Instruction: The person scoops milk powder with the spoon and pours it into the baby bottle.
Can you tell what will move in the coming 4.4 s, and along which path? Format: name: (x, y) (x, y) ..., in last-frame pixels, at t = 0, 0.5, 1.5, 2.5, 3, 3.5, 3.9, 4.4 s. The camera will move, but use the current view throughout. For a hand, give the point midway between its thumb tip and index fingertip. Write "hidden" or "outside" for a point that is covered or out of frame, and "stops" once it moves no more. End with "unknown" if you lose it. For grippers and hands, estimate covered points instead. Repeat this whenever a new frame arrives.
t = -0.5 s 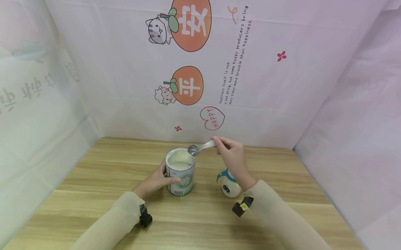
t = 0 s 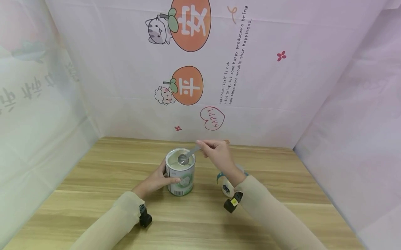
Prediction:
metal measuring spoon: (189, 154) (184, 159) stops
right hand: (201, 144) (192, 149) (185, 156) (190, 153) (193, 153) (200, 151) (209, 153) (222, 158)

